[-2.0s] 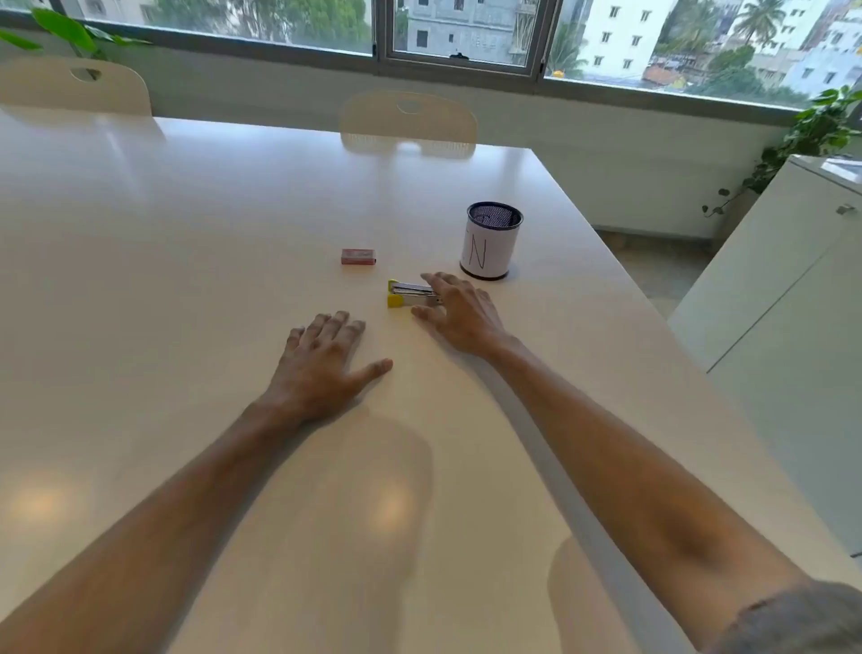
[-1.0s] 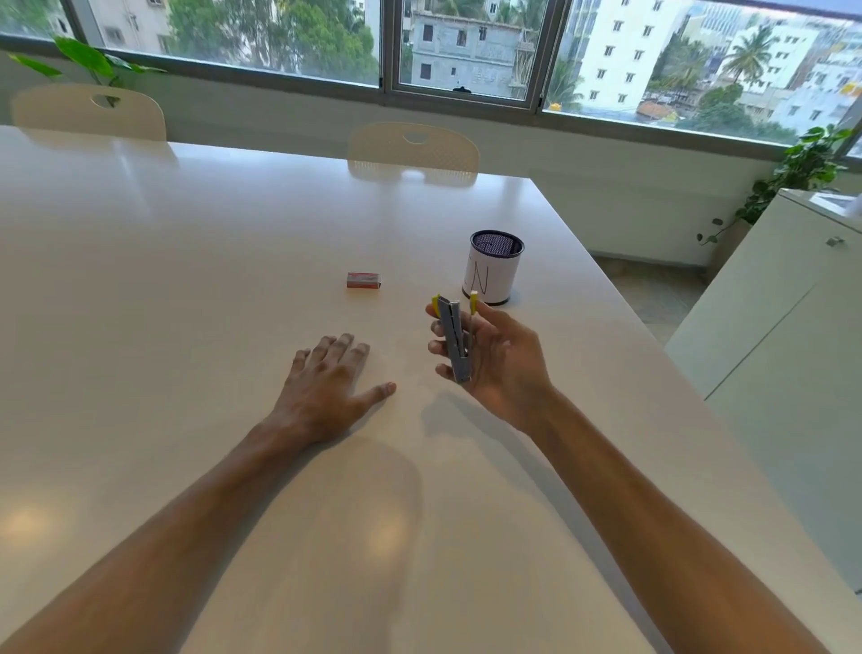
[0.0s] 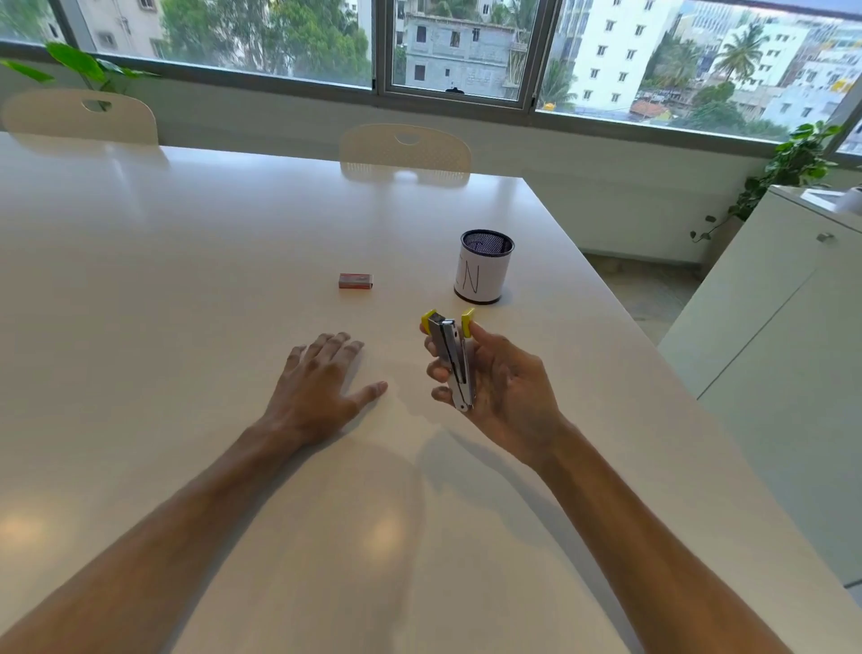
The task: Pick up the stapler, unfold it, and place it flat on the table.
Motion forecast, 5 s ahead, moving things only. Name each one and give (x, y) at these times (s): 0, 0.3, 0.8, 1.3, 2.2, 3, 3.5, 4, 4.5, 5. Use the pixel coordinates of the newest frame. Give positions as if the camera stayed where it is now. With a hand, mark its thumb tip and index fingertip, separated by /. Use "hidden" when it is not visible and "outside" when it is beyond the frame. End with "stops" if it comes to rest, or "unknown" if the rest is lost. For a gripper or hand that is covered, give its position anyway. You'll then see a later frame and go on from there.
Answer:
metal stapler with yellow tips: (453, 359) (447, 359) (431, 371) (426, 377) (427, 377) (410, 356) (410, 365) (402, 373) (398, 383) (397, 392)
left hand: (382, 380)/(359, 340) (412, 378)/(399, 342) (406, 350)/(419, 341) (412, 356)/(419, 344) (420, 371)/(423, 355) (346, 334)/(371, 335) (386, 369)/(397, 389) (408, 389)/(406, 375) (392, 385)/(397, 373) (397, 394)/(404, 382)
right hand: (465, 328)/(414, 335) (461, 327)/(419, 336) (443, 336)/(408, 346) (430, 356)/(420, 355) (423, 375)/(430, 363) (469, 343)/(465, 334) (475, 339)/(469, 333) (452, 351)/(448, 342) (440, 382)/(443, 378) (442, 393)/(444, 387)

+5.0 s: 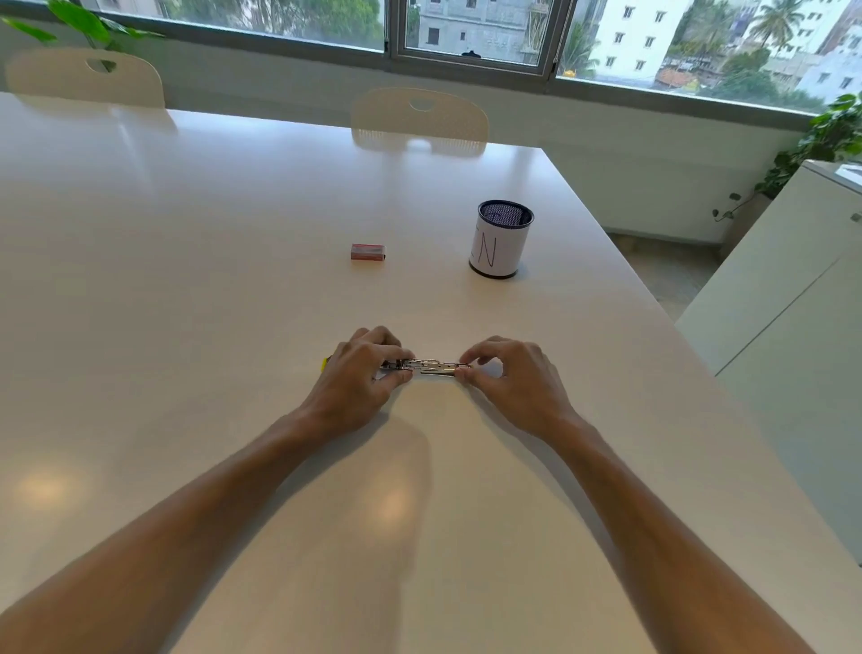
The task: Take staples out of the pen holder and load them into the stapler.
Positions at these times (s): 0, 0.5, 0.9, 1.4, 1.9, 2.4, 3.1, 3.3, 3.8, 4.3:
right hand: (456, 367)/(459, 362) (460, 371)/(451, 370) (458, 370)/(452, 365) (455, 367)/(452, 364) (450, 364)/(451, 363) (445, 362)/(445, 362) (410, 352)/(409, 347) (404, 357)/(397, 345) (444, 366)/(424, 332) (478, 386)/(458, 367)

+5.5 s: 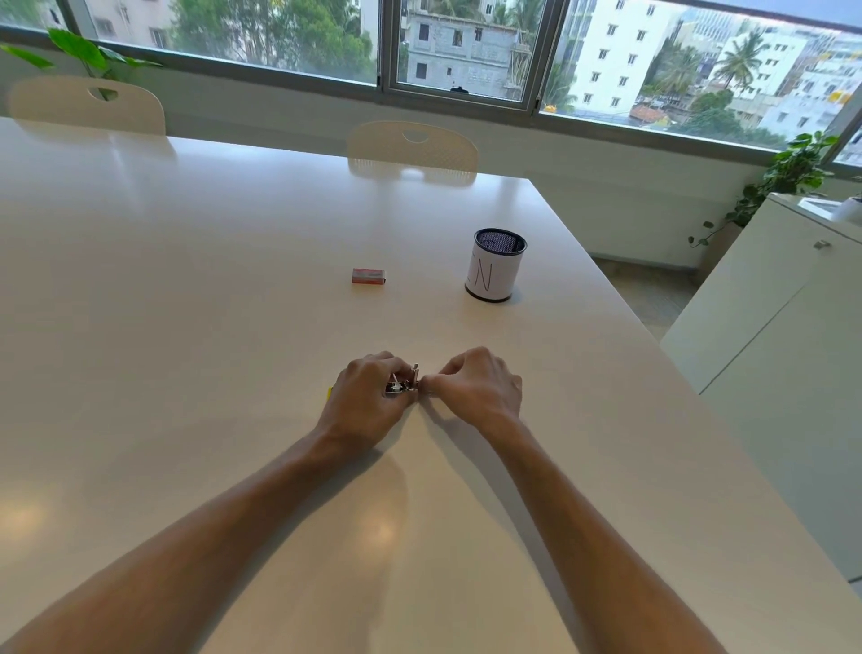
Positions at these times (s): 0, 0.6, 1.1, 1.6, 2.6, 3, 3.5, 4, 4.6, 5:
short strip of staples: hidden hidden hidden hidden hidden hidden (440, 369) (450, 365) (496, 273) (504, 237)
right hand: (424, 378)/(431, 387) (434, 387)/(422, 382) (446, 393)/(426, 382) (439, 381)/(445, 385) (435, 381)/(438, 390) (432, 379)/(434, 386) (440, 363)/(440, 373) (454, 366)/(450, 354) (498, 268)/(500, 262) (506, 232)/(509, 233)

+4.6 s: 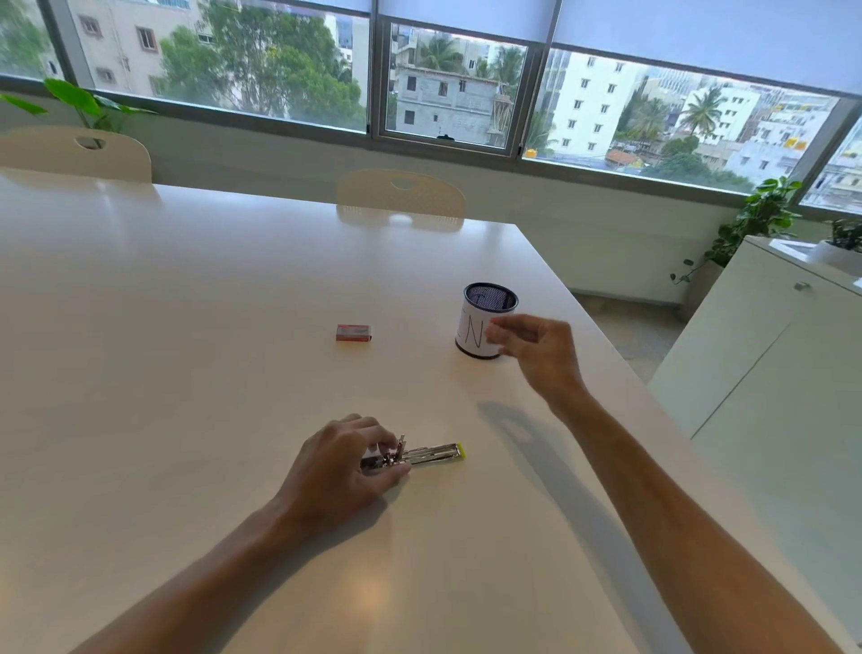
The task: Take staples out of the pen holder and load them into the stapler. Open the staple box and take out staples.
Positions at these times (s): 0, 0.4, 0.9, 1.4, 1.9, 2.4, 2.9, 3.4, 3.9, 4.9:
metal stapler with yellow tips: (396, 458) (395, 458) (393, 453) (391, 454) (396, 465) (409, 470) stops
small red staple box: (353, 333) (353, 333) (353, 333) (353, 333) (354, 333) (350, 323) (364, 366) (392, 421) (406, 441) (407, 450)
short strip of staples: (488, 336) (494, 293) hidden hidden hidden hidden hidden hidden hidden hidden
left hand: (409, 467)/(398, 452) (407, 464)/(398, 453) (403, 459)/(397, 453) (402, 459)/(400, 453) (391, 465)/(404, 450) (357, 399)/(372, 417) (322, 387)/(333, 375) (351, 418)/(389, 395) (380, 442)/(403, 427) (392, 452)/(403, 430)
right hand: (489, 331)/(491, 324) (496, 289)/(499, 289) (512, 274)/(511, 279) (383, 345)/(385, 331) (360, 339)/(372, 315) (358, 330)/(362, 316) (376, 378)/(377, 349) (403, 436)/(402, 397) (417, 457)/(423, 408) (431, 443)/(438, 435)

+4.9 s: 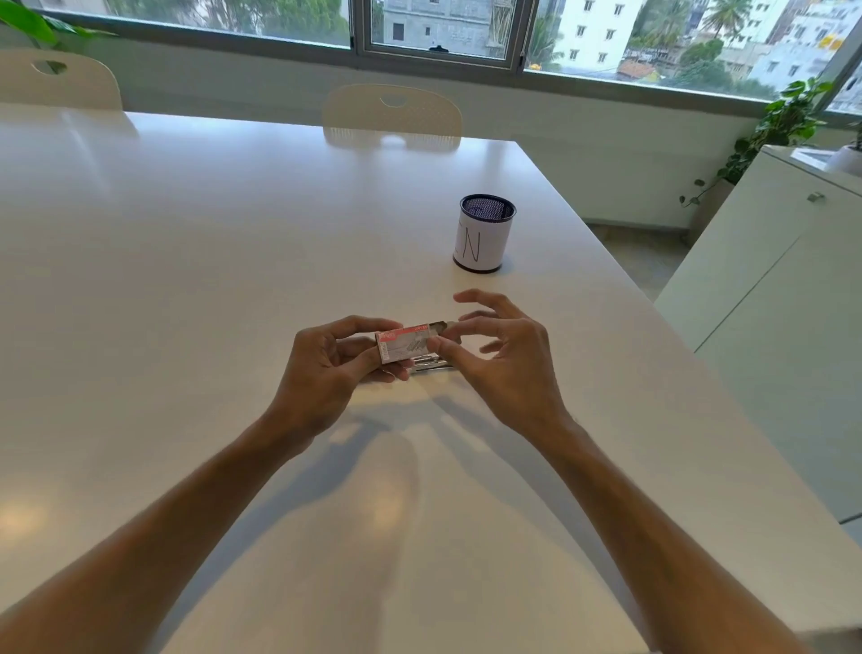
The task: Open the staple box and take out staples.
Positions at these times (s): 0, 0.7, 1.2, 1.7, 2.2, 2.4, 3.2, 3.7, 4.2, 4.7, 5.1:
small red staple box: (407, 342) (410, 345) (409, 346) (409, 341) (408, 341) (407, 341) (412, 344) (410, 342) (402, 339) (342, 296) (346, 282)
short strip of staples: hidden hidden hidden (473, 302) (460, 341) hidden hidden hidden (441, 337) (452, 320) (453, 330)
left hand: (393, 347)/(402, 325) (395, 352)/(404, 330) (393, 353)/(404, 331) (388, 349)/(401, 328) (384, 345)/(401, 328) (384, 344)/(401, 327) (408, 368)/(410, 331) (408, 369)/(408, 327) (402, 364)/(402, 327) (339, 303)/(339, 290) (345, 286)/(338, 270)
right hand: (430, 337)/(437, 331) (438, 335)/(440, 328) (437, 340)/(439, 339) (473, 305)/(471, 305) (465, 342)/(445, 335) (454, 329)/(441, 336) (441, 331)/(435, 335) (449, 332)/(438, 331) (452, 333)/(440, 328) (461, 322)/(457, 309) (456, 336)/(454, 325)

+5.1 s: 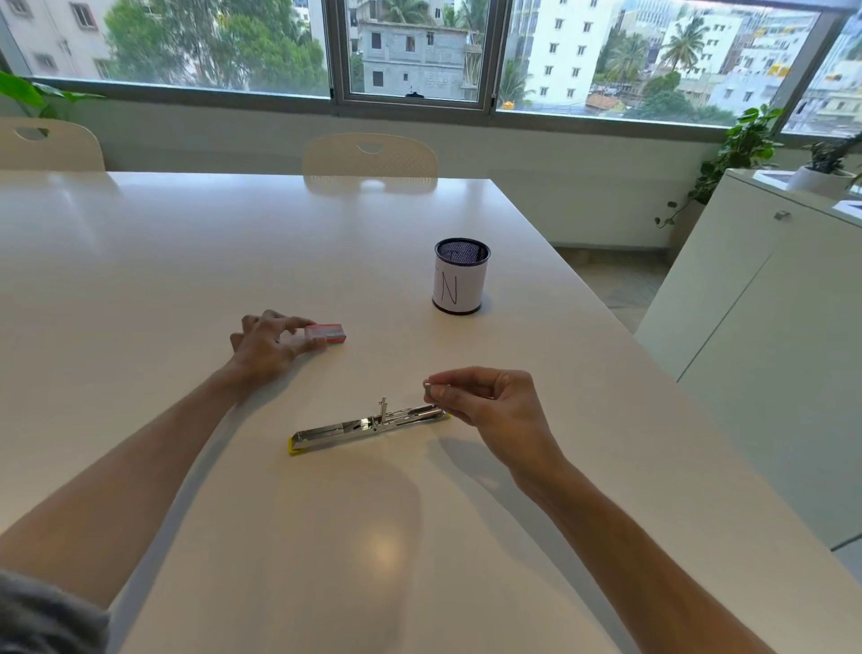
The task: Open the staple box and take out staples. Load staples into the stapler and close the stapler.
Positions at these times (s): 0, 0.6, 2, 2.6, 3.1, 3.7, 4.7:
small red staple box: (325, 333) (336, 309) stops
short strip of staples: (428, 386) (433, 388) (413, 390) (399, 404) (399, 407) (402, 420) hidden
left hand: (323, 338)/(315, 322) (334, 311)/(327, 298) (404, 400)/(409, 380) (393, 405)/(401, 396) (392, 420)/(388, 387) (387, 423)/(387, 412) (389, 425)/(391, 415)
right hand: (432, 391)/(429, 380) (430, 393)/(426, 379) (423, 393)/(422, 378) (407, 408)/(404, 394) (405, 407)/(404, 401) (405, 425)/(404, 416) (405, 437)/(394, 423)

